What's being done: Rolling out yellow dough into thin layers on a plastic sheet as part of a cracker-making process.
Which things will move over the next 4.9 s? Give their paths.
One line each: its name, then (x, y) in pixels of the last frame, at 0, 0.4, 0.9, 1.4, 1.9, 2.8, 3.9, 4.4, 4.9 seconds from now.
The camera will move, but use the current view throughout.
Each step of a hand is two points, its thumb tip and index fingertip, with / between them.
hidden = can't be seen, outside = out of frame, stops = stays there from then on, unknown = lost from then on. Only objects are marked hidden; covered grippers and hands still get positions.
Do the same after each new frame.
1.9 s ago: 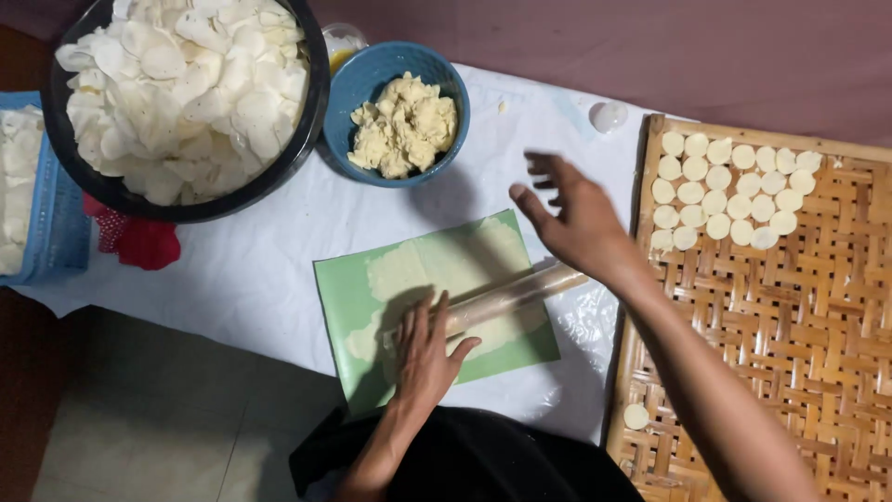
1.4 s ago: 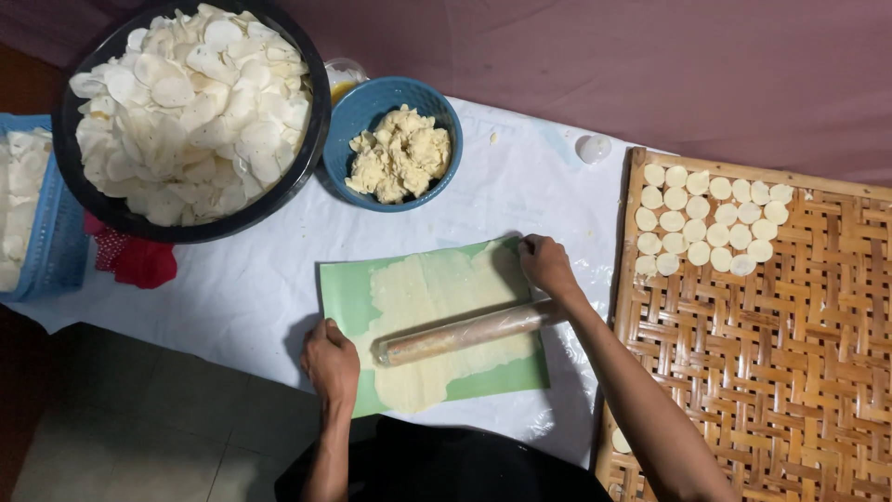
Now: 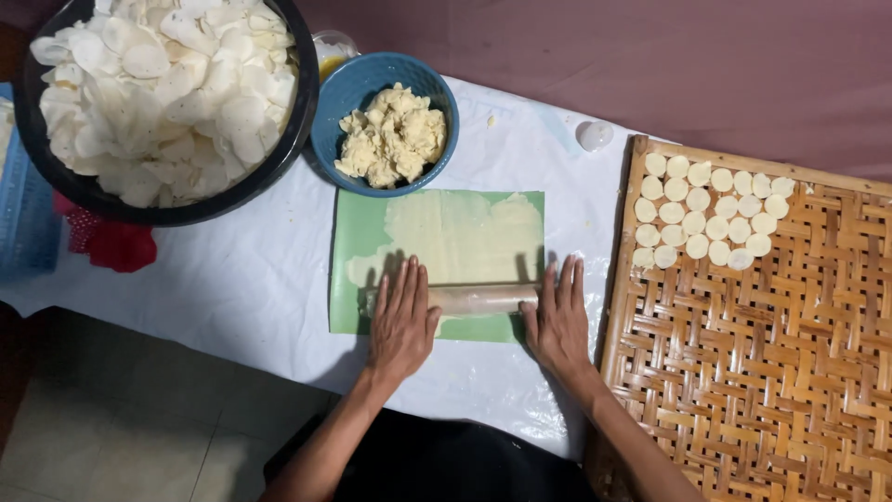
plastic-wrapped wooden rolling pin: (457, 300) (450, 280) (360, 300) (359, 302) (380, 306) (399, 323) (457, 311) (485, 342) (388, 310)
green plastic sheet with flattened dough: (438, 264) (438, 264) (438, 264) (438, 264) (438, 264) (438, 264) (438, 255) (464, 250) (456, 261)
left hand: (438, 304)/(425, 266) (404, 315)/(389, 284) (346, 350)/(322, 334) (341, 355)/(320, 339) (366, 361)/(345, 346) (405, 375)/(384, 355) (481, 330)/(437, 314) (478, 360)/(483, 351) (400, 342)/(378, 311)
right hand: (520, 297)/(546, 258) (512, 326)/(529, 305) (403, 334)/(406, 331) (396, 313)/(406, 313) (406, 300)/(405, 295) (359, 296)/(327, 266) (551, 298)/(545, 283) (572, 210)/(571, 198) (542, 179)/(532, 163)

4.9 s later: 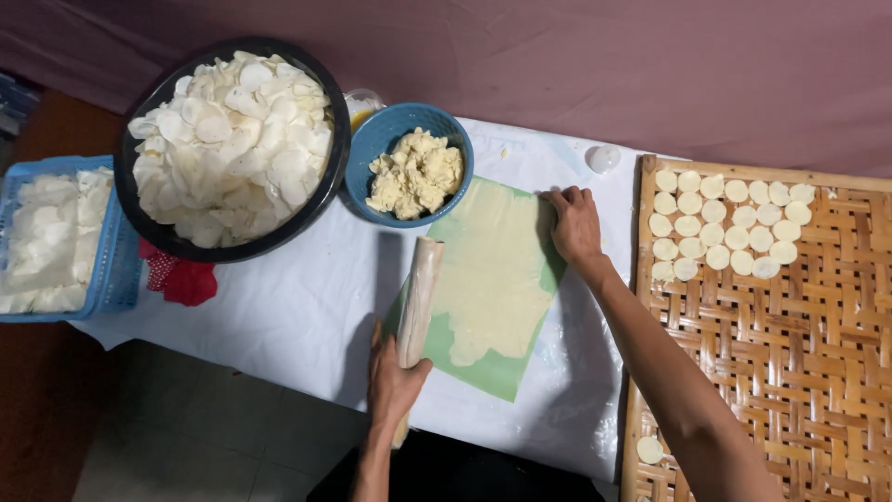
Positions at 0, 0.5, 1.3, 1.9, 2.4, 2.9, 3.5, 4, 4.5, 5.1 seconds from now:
plastic-wrapped wooden rolling pin: (414, 335) (419, 340) (415, 333) (413, 334) (426, 332) (435, 330) (436, 322) (434, 322) (442, 329) (518, 306)
green plastic sheet with flattened dough: (477, 286) (492, 299) stops
small lump of yellow dough: hidden hidden (459, 205) (580, 296) (557, 291) (559, 288) (552, 297) (545, 298) (547, 293) hidden
left hand: (425, 364)/(405, 334) (416, 375)/(405, 361) (410, 362)/(403, 349) (410, 360)/(403, 346) (423, 359)/(415, 347) (430, 357)/(425, 343) (433, 343)/(424, 328) (430, 346)/(421, 330) (437, 350)/(428, 336) (520, 320)/(531, 288)
right hand: (557, 207)/(546, 193) (482, 195)/(483, 178) (465, 196)/(457, 196) (585, 306)/(587, 293) (563, 306)/(567, 290) (582, 314)/(591, 287) (573, 316)/(574, 304) (544, 310)/(550, 294) (554, 312)/(563, 300) (547, 339)/(550, 320)

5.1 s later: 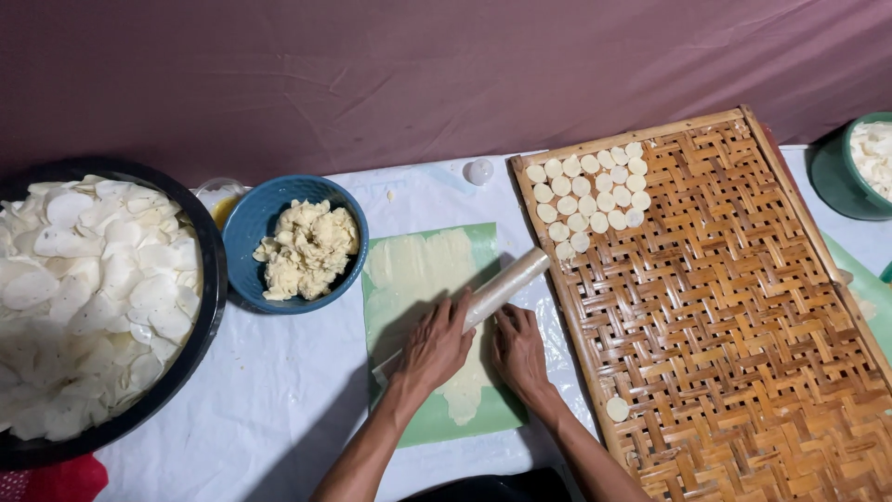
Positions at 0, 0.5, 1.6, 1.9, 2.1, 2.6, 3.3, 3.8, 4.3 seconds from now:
plastic-wrapped wooden rolling pin: (461, 317) (465, 318) (415, 316) (416, 372) (424, 362) (412, 334) (409, 318) (407, 325) (403, 311)
green plastic sheet with flattened dough: (443, 333) (443, 333) (442, 333) (435, 346) stops
left hand: (469, 330)/(466, 295) (470, 328)/(476, 292) (427, 332)/(404, 327) (430, 384)/(424, 353) (443, 375)/(444, 340) (459, 323)/(433, 292) (468, 296)/(428, 259) (479, 313)/(439, 276) (478, 298)/(434, 262)
right hand: (498, 333)/(492, 314) (521, 312)/(516, 294) (491, 231)/(480, 224) (494, 251)/(484, 237) (509, 300)/(507, 280) (488, 313)/(497, 279) (480, 275)/(491, 241) (470, 255)/(484, 225) (467, 245)/(487, 216)

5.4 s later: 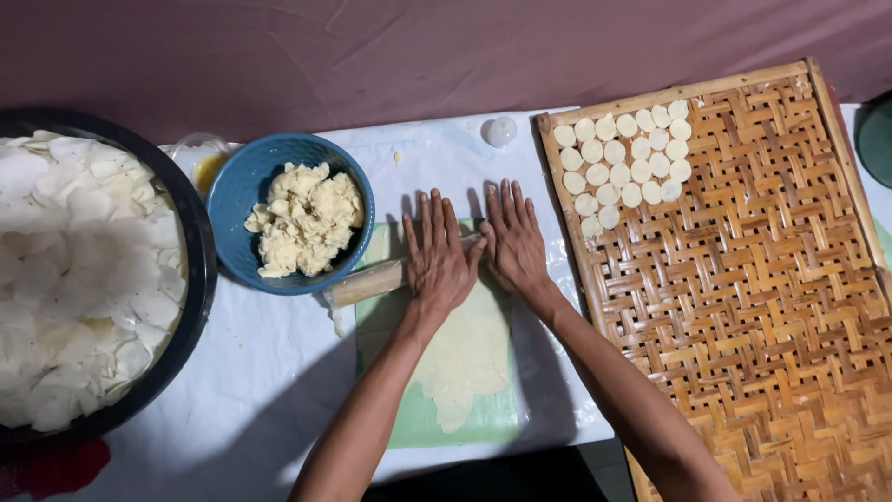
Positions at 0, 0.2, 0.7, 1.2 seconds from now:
plastic-wrapped wooden rolling pin: (415, 269) (425, 299) (414, 269) (413, 295)
left hand: (487, 243)/(450, 205) (501, 301)/(469, 259) (490, 242)/(449, 204) (449, 273)/(438, 243)
right hand: (484, 229)/(491, 192) (496, 276)/(507, 236) (481, 216)/(483, 178) (474, 197)/(483, 156)

